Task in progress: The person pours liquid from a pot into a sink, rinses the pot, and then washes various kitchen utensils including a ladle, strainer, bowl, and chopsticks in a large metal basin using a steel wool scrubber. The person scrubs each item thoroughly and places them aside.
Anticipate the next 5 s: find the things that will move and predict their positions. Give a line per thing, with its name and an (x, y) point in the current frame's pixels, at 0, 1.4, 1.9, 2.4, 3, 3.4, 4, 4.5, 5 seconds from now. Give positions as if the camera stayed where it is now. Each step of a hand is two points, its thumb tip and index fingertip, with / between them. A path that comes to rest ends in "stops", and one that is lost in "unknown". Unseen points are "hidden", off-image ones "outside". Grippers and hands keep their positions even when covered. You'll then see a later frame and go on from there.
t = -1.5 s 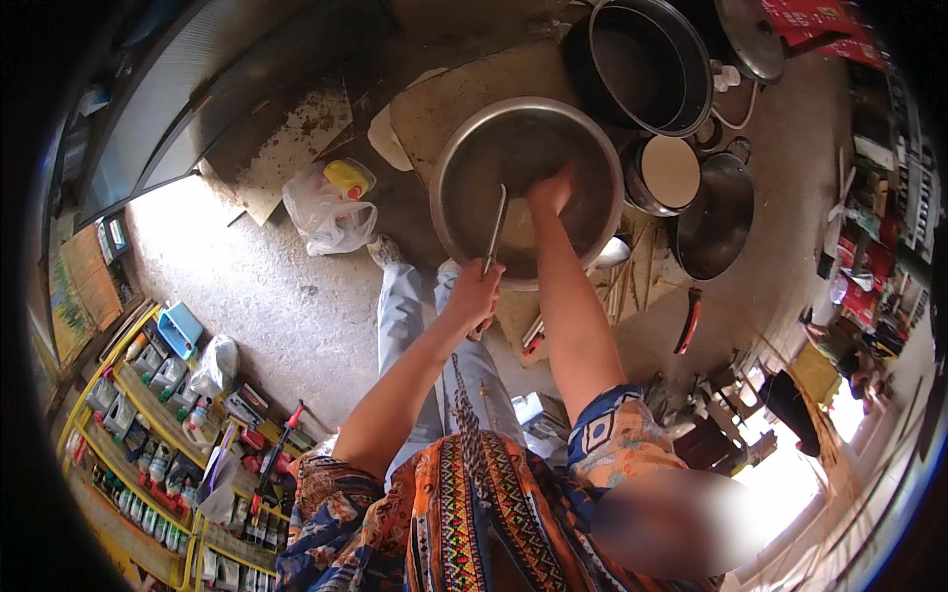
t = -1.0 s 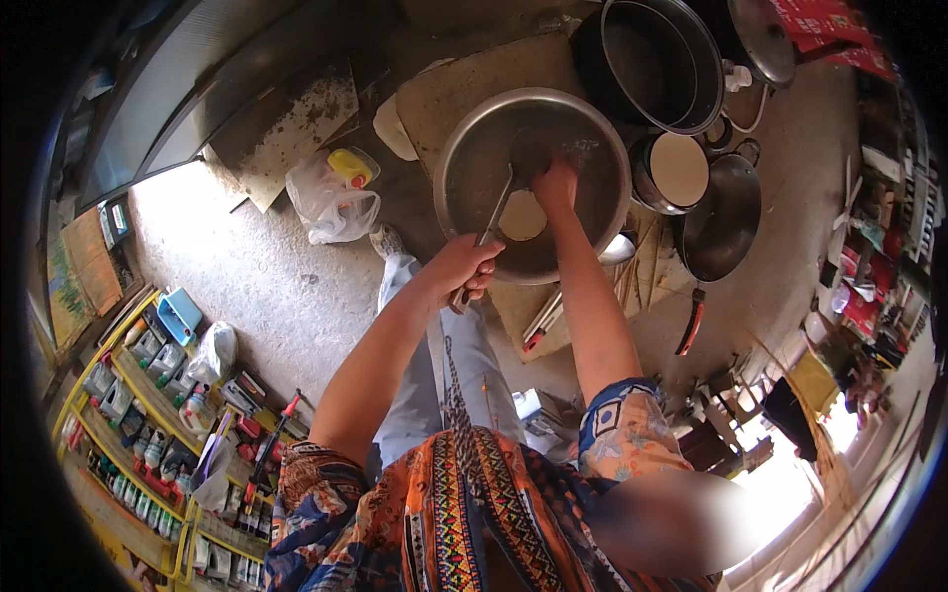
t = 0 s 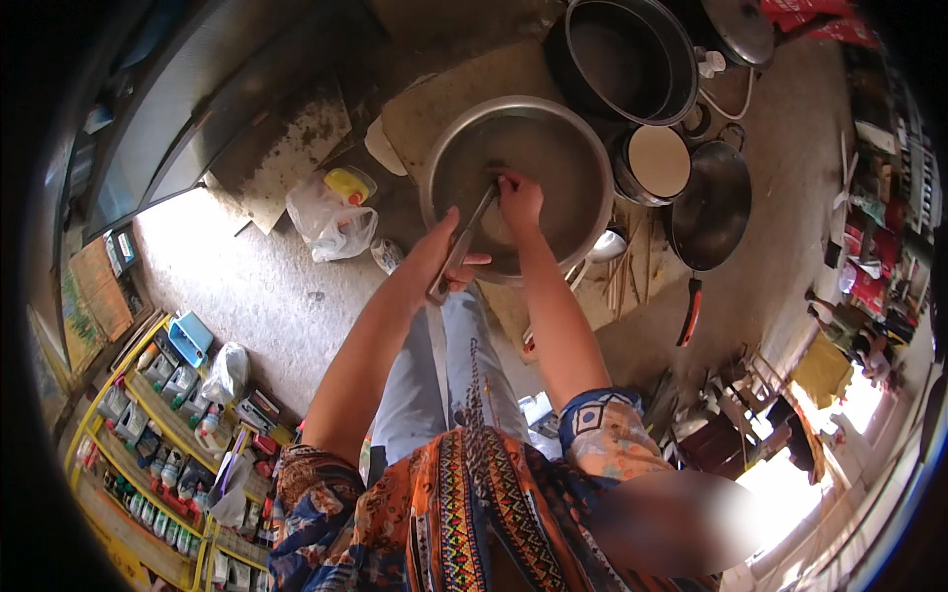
perforated metal skimmer spoon: (472, 226) (529, 182) (498, 186) (483, 179) (491, 218) (488, 212) (494, 230) (493, 219) (491, 229)
steel wool scrubber: (499, 178) (476, 202) (532, 172) (545, 170) (540, 179) (518, 188) (545, 186) (531, 192) (548, 181)
left hand: (453, 208)/(472, 242) (443, 218)/(444, 191) (433, 216)/(431, 184) (447, 214)/(429, 219) (431, 272)/(415, 275) (438, 255)/(417, 260) (432, 275)/(411, 279) (449, 274)/(436, 279) (427, 291)/(422, 316)
right hand: (504, 179)/(501, 172) (480, 208)/(476, 192) (539, 189)/(531, 174) (542, 170)/(550, 154) (545, 176)/(543, 167) (523, 198)/(521, 178) (548, 170)/(539, 172) (535, 194)/(538, 179) (566, 178)/(548, 168)

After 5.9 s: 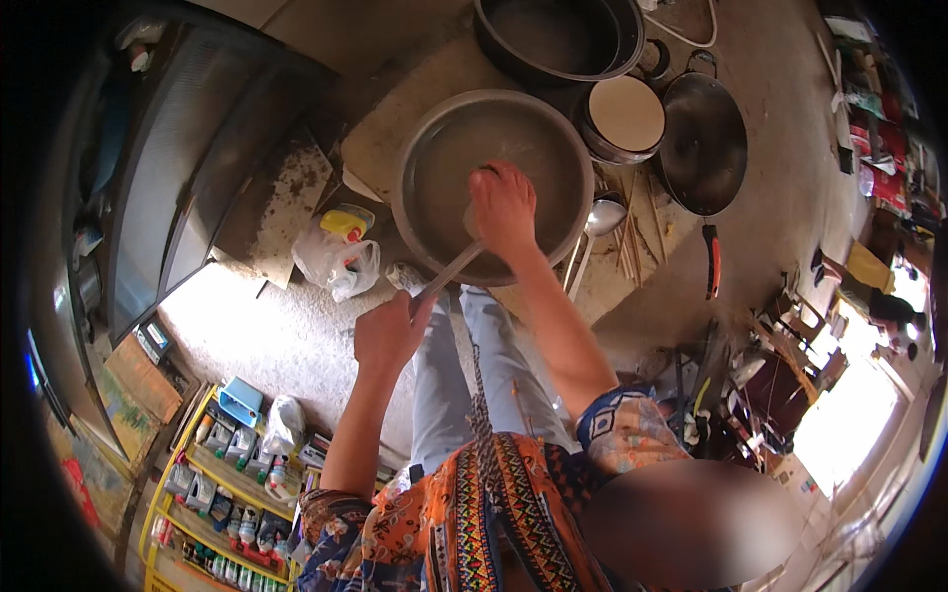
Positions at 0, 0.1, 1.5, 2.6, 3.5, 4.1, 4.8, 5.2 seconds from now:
perforated metal skimmer spoon: (468, 255) (477, 254) (612, 208) stops
steel wool scrubber: (487, 172) hidden hidden (484, 205) (508, 200) (504, 196) (503, 189) (502, 187)
small white bowl: (474, 221) (474, 221) (474, 221) (475, 183) (481, 187) (490, 180) (489, 192) (484, 190)
left hand: (429, 303)/(406, 317) (425, 305)/(401, 319) (471, 225)/(447, 206) (466, 185)/(460, 194) (474, 206)/(466, 195) (480, 200)/(467, 182) stops
right hand: (476, 184)/(481, 173) (494, 161)/(491, 167) (606, 231)/(623, 218) (481, 221)/(483, 190) (497, 201)/(512, 186) (491, 202)/(502, 196) (500, 199)/(521, 186) (501, 196)/(517, 186)

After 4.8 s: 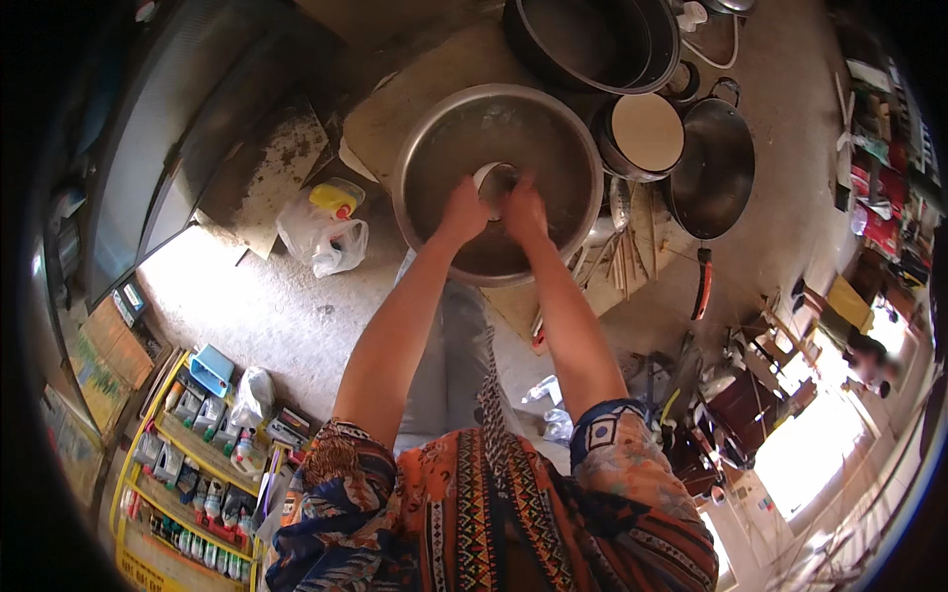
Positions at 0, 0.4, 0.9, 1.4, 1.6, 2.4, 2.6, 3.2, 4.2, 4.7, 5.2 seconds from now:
steel wool scrubber: (507, 184) (505, 182) (509, 177) (496, 184) (486, 197) (490, 194) (495, 197) hidden (506, 170) (523, 181) (515, 173)
small white bowl: (495, 188) (491, 185) (490, 190) (487, 207) (479, 209) (486, 194) (486, 198) (492, 191) (505, 207) (491, 208) (503, 205)
left hand: (477, 200)/(473, 179) (479, 198)/(473, 176) (481, 198)/(483, 178) (479, 170)/(487, 184) (476, 168)/(483, 184) (478, 158)/(480, 179) (480, 157)/(474, 185) (458, 171)/(478, 168) (502, 218)/(505, 201) (489, 217)/(490, 200) (497, 224)/(499, 205)
right hand: (502, 194)/(525, 183) (504, 191)/(521, 182) (508, 184)/(527, 166) (497, 189)/(497, 182) (485, 199)/(484, 195) (479, 206)/(480, 184) (492, 220)/(488, 197) (526, 181)/(511, 180) (517, 171)/(506, 164) (517, 183)/(517, 174) (525, 175)/(519, 172)

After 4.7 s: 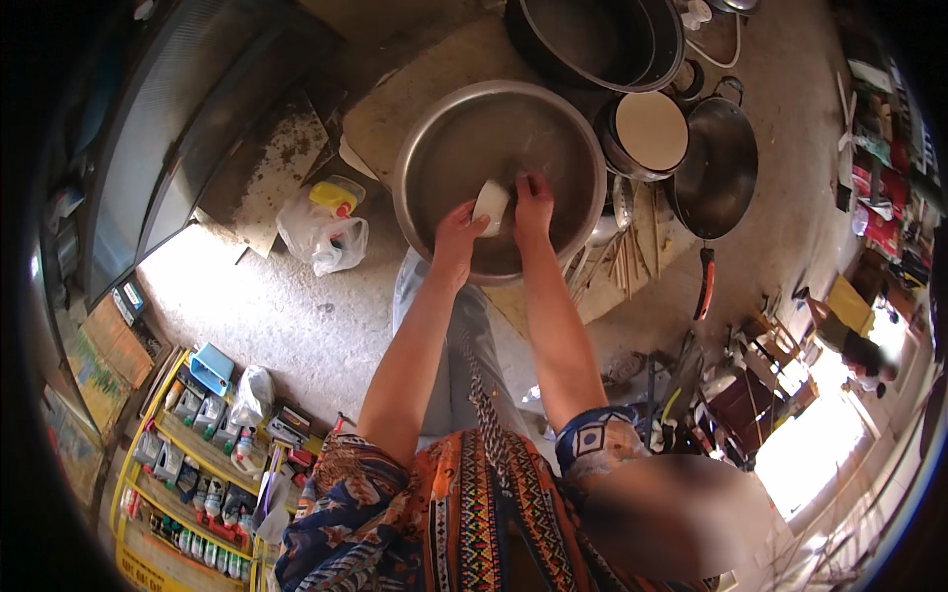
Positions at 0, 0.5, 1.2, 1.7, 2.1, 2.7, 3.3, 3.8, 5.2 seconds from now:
steel wool scrubber: (523, 181) (515, 172) (519, 178) (519, 182) (524, 189) (495, 194) (478, 192) (543, 180) (482, 202)
small white bowl: (490, 207) (503, 205) (482, 196) (499, 200) (482, 197) (483, 189) (493, 178) (501, 197) (479, 173)
left hand: (489, 216)/(489, 199) (497, 224)/(499, 205) (481, 201)/(483, 188) (460, 199)/(474, 195) (467, 199)/(475, 189) (462, 188)/(471, 178) (479, 201)/(481, 187) (491, 211)/(493, 195) (463, 168)/(447, 160)
right hand: (516, 182)/(516, 173) (524, 174)/(518, 172) (516, 188)/(517, 175) (530, 188)/(524, 179) (516, 178)/(518, 174) (505, 200)/(509, 188) (498, 199)/(498, 178) (543, 183)/(546, 171) (475, 213)/(472, 192)

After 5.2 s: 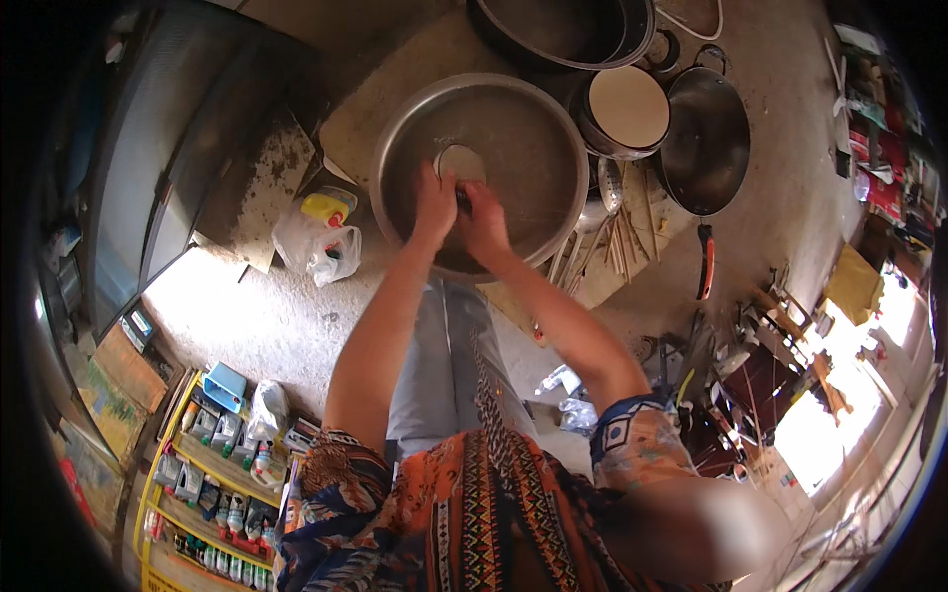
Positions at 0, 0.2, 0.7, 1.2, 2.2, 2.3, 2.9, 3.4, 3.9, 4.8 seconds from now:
small white bowl: (459, 169) (455, 174) (442, 176) (441, 161) (606, 281) stops
bunch of wooden chopsticks: (622, 241) (622, 241) (622, 241) (622, 241) (618, 218) (622, 224) (488, 221) (479, 167) (468, 180) (478, 201)
left hand: (441, 166)/(426, 160) (440, 165)/(429, 165) (429, 189)/(418, 157) (417, 172)/(428, 137) (601, 269)/(610, 254) (601, 271)/(611, 254) (452, 224)/(461, 228) (481, 220)/(464, 212) (461, 213)/(465, 220) (470, 219)/(471, 237)
right hand: (459, 210)/(453, 189) (458, 217)/(449, 198) (468, 220)/(464, 195) (604, 236)/(641, 223) (636, 247)/(639, 242) (639, 256)/(641, 251) (479, 223)/(483, 222) (487, 214)/(493, 183) (502, 183)/(516, 167) (489, 154)/(501, 152)

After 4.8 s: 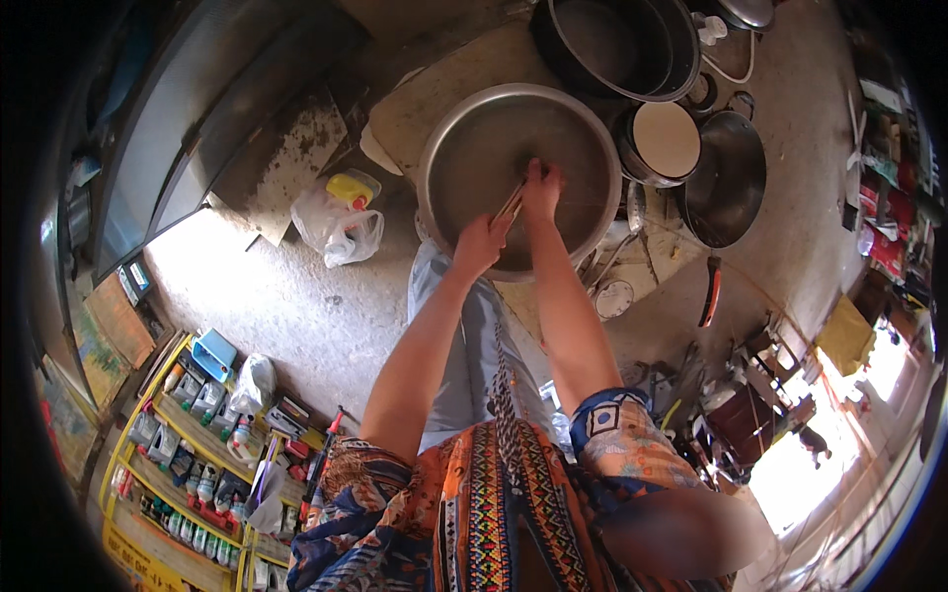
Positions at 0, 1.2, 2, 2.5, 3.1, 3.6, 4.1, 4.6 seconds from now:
bunch of wooden chopsticks: (512, 204) (521, 225) (497, 206) (522, 211) (491, 199) (506, 196) (502, 198) (509, 206)
left hand: (503, 220)/(501, 238) (505, 253)/(498, 274) (495, 222)/(501, 251) (517, 244)/(515, 268) (496, 217)/(500, 232) (503, 215)/(506, 233) (501, 233)/(502, 255) (505, 245)/(508, 270)
right hand: (529, 162)/(539, 162) (547, 157)/(549, 159) (495, 182)/(490, 192) (540, 174)/(532, 186) (525, 181)/(540, 167) (527, 166)/(534, 171) (510, 188)/(498, 183) (517, 184)/(509, 181)

